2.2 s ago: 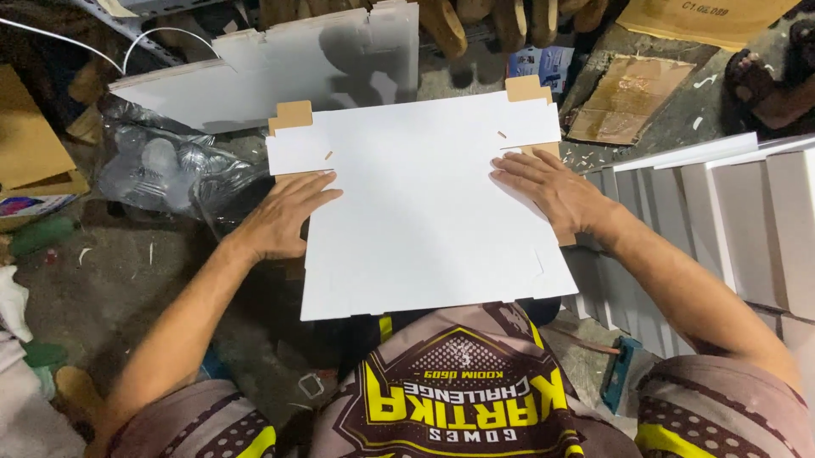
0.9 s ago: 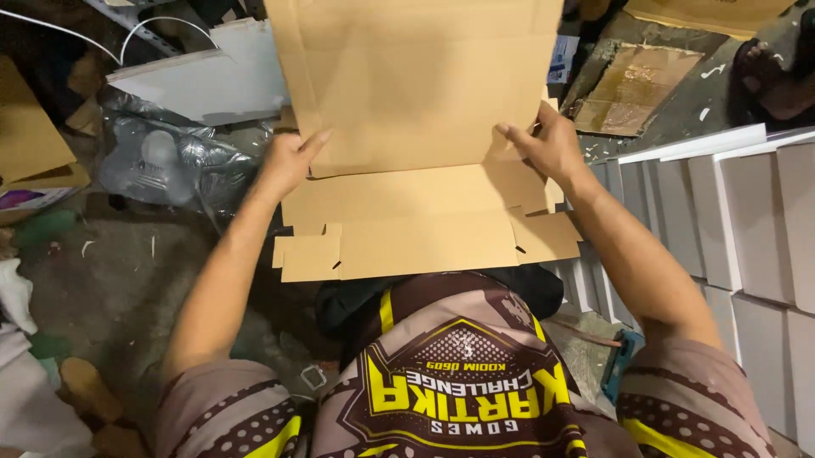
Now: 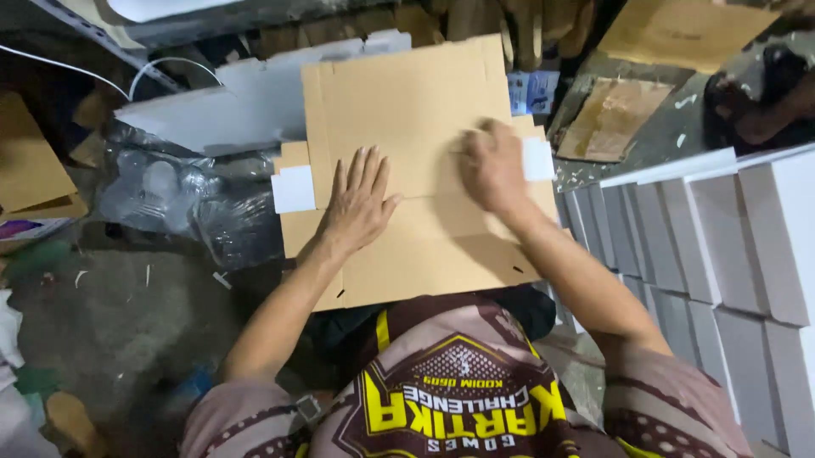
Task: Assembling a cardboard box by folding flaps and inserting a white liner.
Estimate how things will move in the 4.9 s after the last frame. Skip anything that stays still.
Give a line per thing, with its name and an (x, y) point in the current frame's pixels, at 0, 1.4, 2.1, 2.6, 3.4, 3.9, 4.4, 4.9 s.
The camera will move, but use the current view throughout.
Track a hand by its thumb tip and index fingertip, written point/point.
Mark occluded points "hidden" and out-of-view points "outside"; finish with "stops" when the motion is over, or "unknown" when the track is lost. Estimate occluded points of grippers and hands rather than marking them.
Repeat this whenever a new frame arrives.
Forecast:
brown and white cardboard box blank: (415, 178) (402, 186) (406, 186) (406, 185) (407, 181) (408, 181) (403, 182) (394, 187)
left hand: (399, 204)/(387, 168) (492, 199)/(470, 150) (334, 189)/(312, 154) (450, 213)/(440, 172) (448, 211)/(440, 172) (449, 211)/(441, 171) (448, 211)/(440, 172) (455, 207)/(450, 172)
right hand: (453, 163)/(462, 147) (471, 180)/(483, 140) (463, 176)/(482, 141) (489, 165)/(505, 135) (521, 164)/(526, 141) (505, 165)/(526, 140) (486, 164)/(493, 142) (464, 173)/(470, 155)

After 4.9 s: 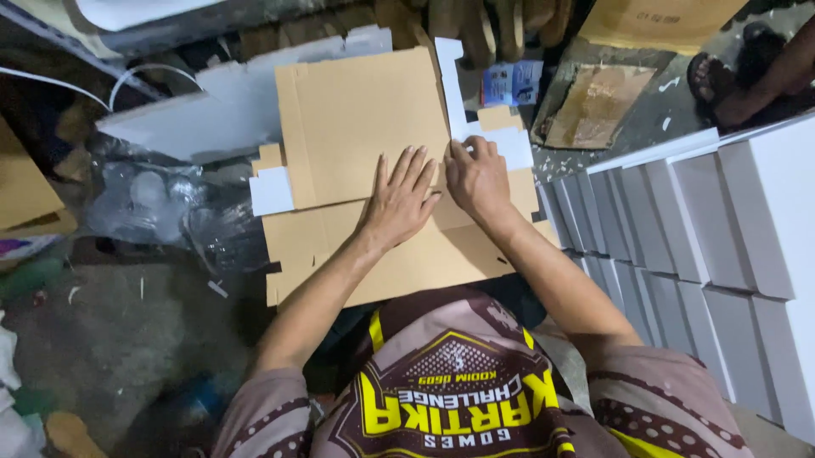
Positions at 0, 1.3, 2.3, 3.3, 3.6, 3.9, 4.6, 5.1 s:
brown and white cardboard box blank: (379, 178) (404, 178) (412, 179) (416, 182) (415, 183) (410, 180) (423, 183) (419, 186)
left hand: (441, 195)/(435, 160) (498, 39)/(485, 24) (494, 67)/(491, 56) (501, 74)/(491, 70) (501, 74)/(492, 70) (499, 75)/(488, 71) (504, 81)/(487, 77) (504, 82)/(485, 79)
right hand: (448, 160)/(454, 142) (481, 187)/(492, 158) (471, 164)/(476, 160) (493, 105)/(496, 119) (487, 122)/(495, 130) (476, 163)/(485, 161) (535, 87)/(552, 26) (534, 76)/(527, 54)

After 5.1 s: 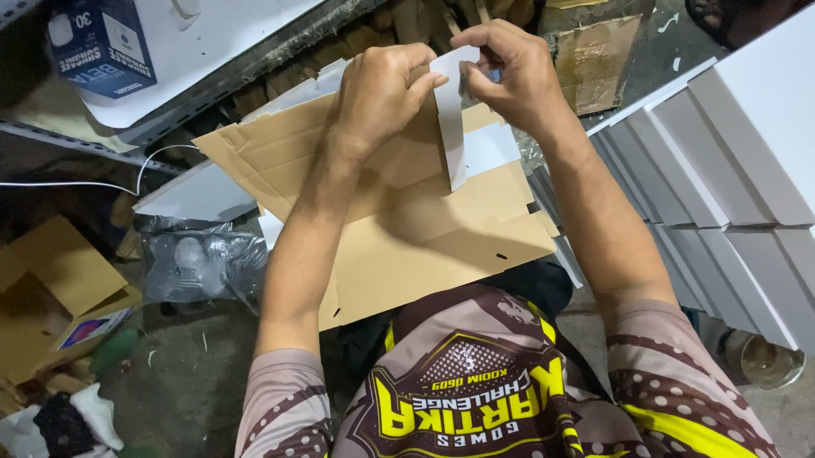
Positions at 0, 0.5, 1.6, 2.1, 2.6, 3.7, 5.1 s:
brown and white cardboard box blank: (388, 197) (386, 196) (380, 198) (379, 198) (379, 197) (369, 194) (344, 200)
left hand: (443, 78)/(424, 81) (442, 80)/(419, 82) (435, 76)/(420, 81) (443, 80)/(430, 67) (442, 79)/(433, 70) (443, 84)/(430, 52) (293, 224)/(287, 229)
right hand: (472, 65)/(456, 46) (471, 60)/(456, 40) (453, 89)/(468, 58) (458, 76)/(451, 75) (455, 57)/(452, 65) (440, 144)/(449, 105) (257, 133)/(218, 79)

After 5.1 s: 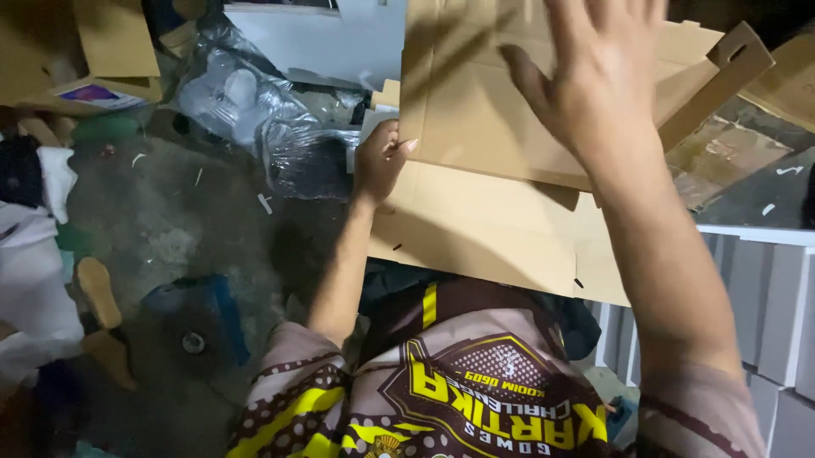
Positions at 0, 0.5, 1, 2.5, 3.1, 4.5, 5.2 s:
brown and white cardboard box blank: (503, 159) (505, 160) (510, 158) (522, 166) stops
left hand: (409, 142)/(401, 143) (415, 149)/(403, 152) (403, 143)/(404, 127) (451, 139)/(434, 135) (441, 165)/(421, 155) (431, 53)/(435, 34) (404, 55)/(407, 45)
right hand: (505, 47)/outside (505, 54)/(536, 35) (499, 61)/(532, 49) (470, 55)/(486, 58) (463, 58)/(495, 56) (470, 59)/(515, 68) (473, 58)/(512, 62)

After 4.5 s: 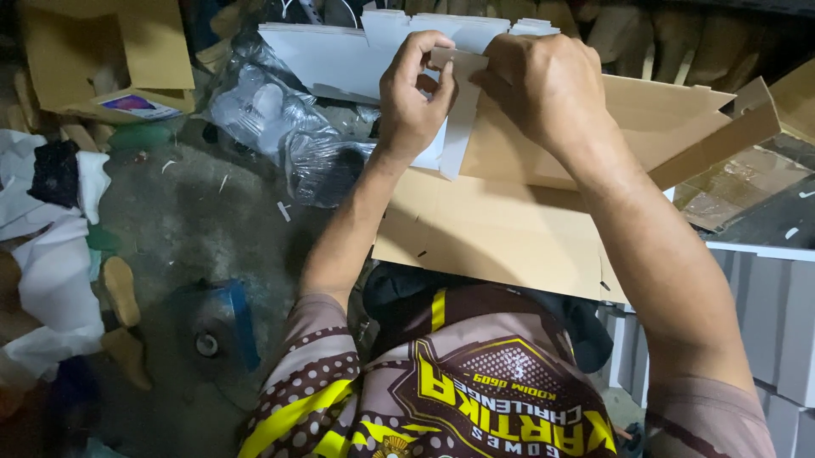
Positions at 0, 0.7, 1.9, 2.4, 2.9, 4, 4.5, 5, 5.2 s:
left hand: (446, 66)/(450, 49) (421, 68)/(424, 59) (462, 76)/(471, 64) (477, 73)/(463, 31) (458, 57)/(459, 36) (439, 94)/(420, 109) (447, 93)/(444, 100) (446, 92)/(440, 100) (448, 84)/(441, 92)
right hand: (482, 73)/(524, 81) (485, 72)/(522, 75) (467, 59)/(478, 64) (517, 58)/(501, 60) (512, 53)/(510, 62) (600, 43)/(612, 26) (764, 99)/(755, 77) (771, 72)/(756, 62) (735, 104)/(718, 88)

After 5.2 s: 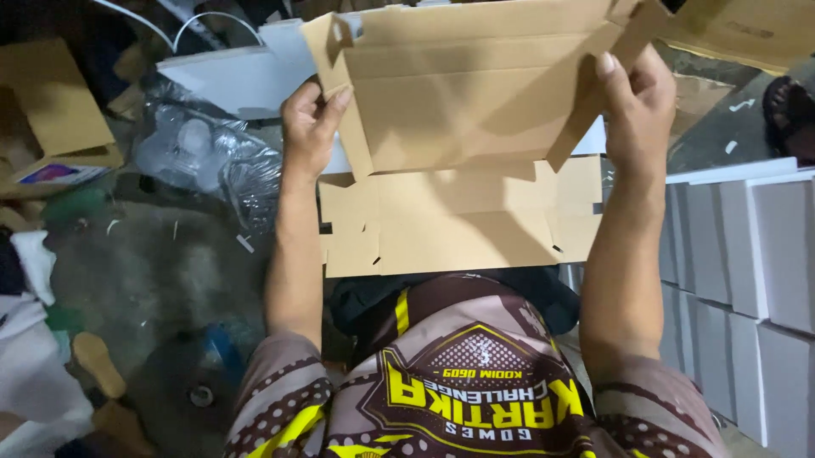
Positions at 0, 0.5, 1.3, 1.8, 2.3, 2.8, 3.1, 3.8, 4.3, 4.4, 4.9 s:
brown and white cardboard box blank: (458, 153) (461, 153) (475, 156) (471, 149) (451, 154) (445, 166) (449, 166) (455, 166) (459, 173) (461, 171) (469, 174)
left hand: (346, 90)/(342, 99) (343, 14)/(363, 24) (346, 28)/(351, 25) (366, 78)/(369, 73) (358, 80)/(359, 105) (351, 88)/(342, 109) (376, 97)/(361, 113) (373, 101)/(378, 94) (381, 99)/(377, 99) (380, 99)/(375, 99) (387, 96)/(377, 85)
right hand: (614, 55)/(599, 41) (619, 49)/(643, 18) (655, 16)/(679, 67) (684, 24)/(689, 11) (482, 38)/(505, 19) (493, 91)/(485, 85) (457, 154)/(464, 109) (394, 104)/(413, 91) (458, 102)/(474, 84) (483, 102)/(496, 85) (543, 93)/(553, 81)

